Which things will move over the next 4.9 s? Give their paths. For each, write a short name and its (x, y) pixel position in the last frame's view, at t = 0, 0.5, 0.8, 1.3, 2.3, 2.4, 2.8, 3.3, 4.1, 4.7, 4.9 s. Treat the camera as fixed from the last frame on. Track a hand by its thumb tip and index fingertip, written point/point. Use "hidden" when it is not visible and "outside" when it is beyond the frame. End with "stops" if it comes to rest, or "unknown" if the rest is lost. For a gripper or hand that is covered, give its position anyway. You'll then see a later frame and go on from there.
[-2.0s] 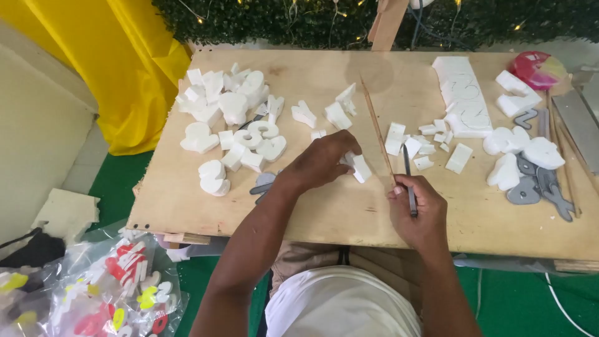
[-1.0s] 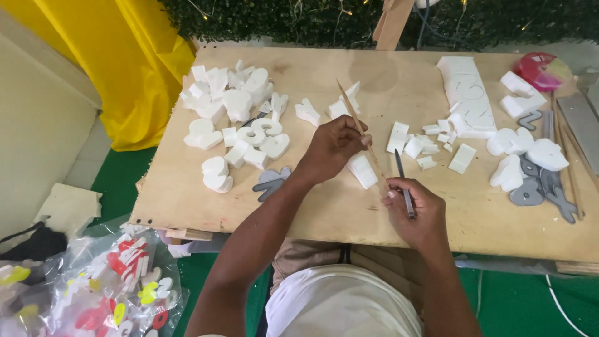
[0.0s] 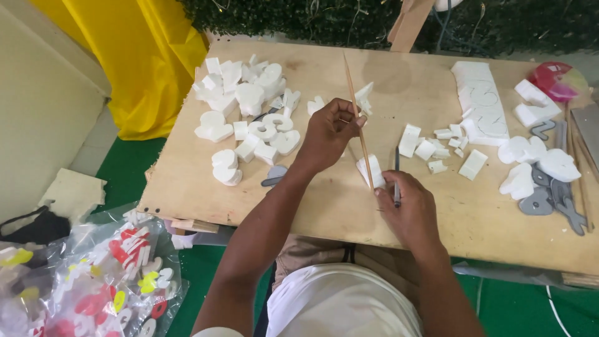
thin wooden skewer: (358, 122) (360, 126) (362, 126) (363, 126) (368, 127) stops
gray pen: (397, 177) (390, 185) stops
left hand: (362, 119)/(359, 112) (363, 122)/(361, 114) (364, 123)/(362, 110) (365, 127)/(364, 117) (365, 137)/(372, 123) (365, 137)/(371, 122) (365, 143)/(374, 123) (365, 143)/(373, 122) (367, 143)/(375, 122) (367, 151)/(375, 124) (367, 155)/(376, 125)
right hand: (380, 189)/(384, 175) (372, 197)/(376, 186) stops

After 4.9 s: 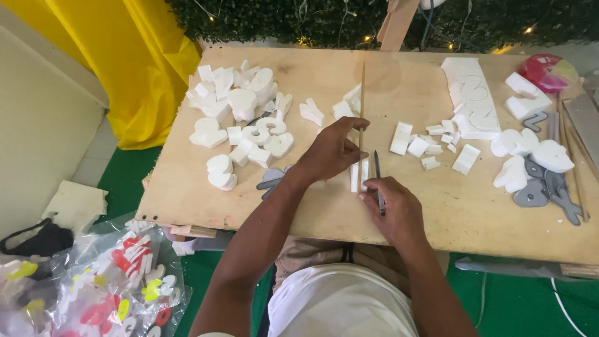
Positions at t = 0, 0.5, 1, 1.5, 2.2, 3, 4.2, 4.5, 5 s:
gray pen: (379, 183) (379, 182) (379, 182) (379, 182) (379, 182) (385, 187) (388, 216) (386, 192) (381, 213)
right hand: (365, 195)/(365, 185) (365, 195)/(366, 185) (366, 194)/(366, 185) (365, 194)/(367, 184) (366, 194)/(366, 186) (379, 195)/(373, 176) (384, 223)/(377, 205) (382, 199)/(377, 181) (377, 221)/(370, 202)

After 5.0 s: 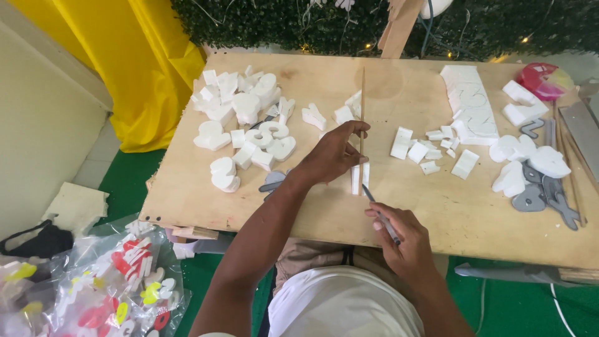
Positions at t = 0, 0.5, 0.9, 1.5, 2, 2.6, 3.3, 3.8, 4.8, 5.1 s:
thin wooden skewer: (362, 130) (362, 130) (362, 130) (362, 129) (362, 129) (341, 106) (344, 111) (348, 113) (356, 114) (351, 107)
gray pen: (381, 214) (390, 189) (386, 174) (397, 179) (382, 213) (425, 203) (417, 203) (411, 203) stops
left hand: (361, 158)/(366, 130) (361, 158)/(367, 129) (361, 158)/(367, 129) (362, 157)/(368, 128) (364, 157)/(368, 128) (348, 123)/(346, 101) (349, 124)/(350, 104) (352, 127)/(353, 114) (357, 134)/(360, 118) (353, 128)/(355, 112)
right hand: (377, 223)/(370, 204) (388, 188)/(378, 191) (386, 168)/(378, 179) (395, 181)/(386, 174) (378, 222)/(372, 207) (426, 206)/(417, 196) (414, 205)/(406, 196) (409, 206)/(401, 197) (404, 211)/(402, 201) (403, 211)/(401, 201)

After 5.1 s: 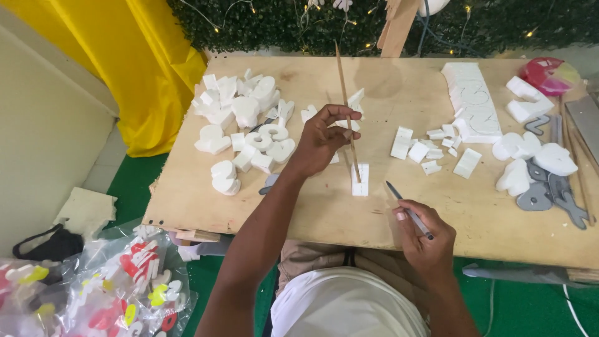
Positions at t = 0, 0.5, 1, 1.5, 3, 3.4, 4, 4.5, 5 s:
thin wooden skewer: (347, 111) (341, 108) (358, 125) stops
gray pen: (409, 210) (408, 210) (406, 209) (390, 192) (377, 185) (376, 185) (385, 186) (390, 193) (388, 193)
left hand: (350, 132)/(351, 117) (346, 128)/(348, 117) (359, 147)/(362, 133) (358, 150)/(362, 134) (358, 157)/(364, 139) stops
right hand: (401, 215)/(399, 204) (400, 215)/(398, 205) (397, 213)/(396, 202) (376, 204)/(383, 185) (361, 198)/(371, 181) (361, 198)/(371, 180) (373, 195)/(377, 180) (388, 198)/(385, 183) (386, 197)/(386, 189)

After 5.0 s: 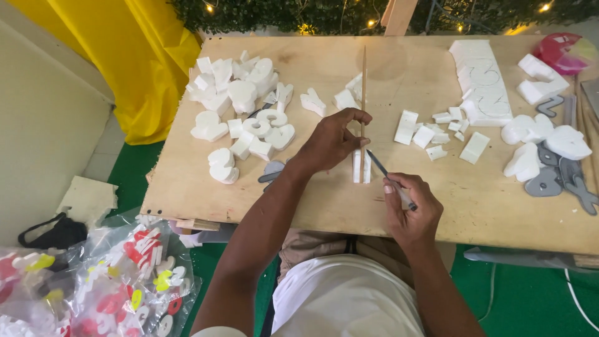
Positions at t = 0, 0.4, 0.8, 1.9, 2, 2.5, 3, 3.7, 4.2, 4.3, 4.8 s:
gray pen: (391, 180) (389, 177) (390, 178) (390, 172) (389, 176) (383, 196) (406, 180) (387, 159) (390, 148) (391, 145) (398, 153)
right hand: (389, 184)/(389, 176) (387, 182)/(387, 175) (388, 181)/(388, 175) (386, 174)/(387, 168) (384, 180)/(386, 172) (378, 207)/(381, 192) (404, 179)/(403, 178) (386, 153)/(385, 162) (389, 141)/(388, 150) (390, 140)/(389, 147) (396, 148)/(395, 155)

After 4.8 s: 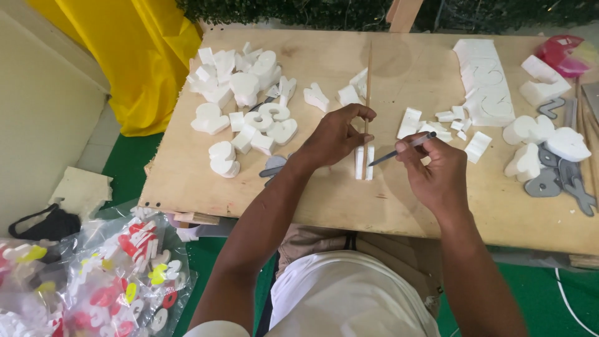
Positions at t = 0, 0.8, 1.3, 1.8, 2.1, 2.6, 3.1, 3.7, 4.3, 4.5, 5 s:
thin wooden skewer: (367, 110) (367, 110) (367, 109) (367, 110) (367, 110) (365, 106) (337, 87) (320, 81) (327, 82) (332, 82) (311, 83)
gray pen: (402, 150) (423, 148) (410, 168) (401, 161) (400, 153) (428, 167) (431, 179) (434, 181) (450, 189) (455, 193) (463, 201)
left hand: (363, 139)/(371, 121) (364, 138)/(371, 121) (366, 138)/(372, 120) (362, 140)/(370, 120) (364, 139)/(373, 120) (362, 133)/(371, 112) (345, 104)/(343, 89) (324, 91)/(322, 79) (330, 95)/(332, 75) (340, 100)/(340, 82) (319, 85)/(316, 78)
right hand: (400, 145)/(398, 151) (426, 143)/(419, 147) (412, 163)/(408, 166) (404, 157)/(397, 162) (401, 148)/(397, 151) (435, 162)/(426, 164) (444, 174)/(431, 175) (452, 172)/(433, 179) (470, 172)/(447, 178) (472, 171)/(449, 178) (492, 180)/(445, 184)

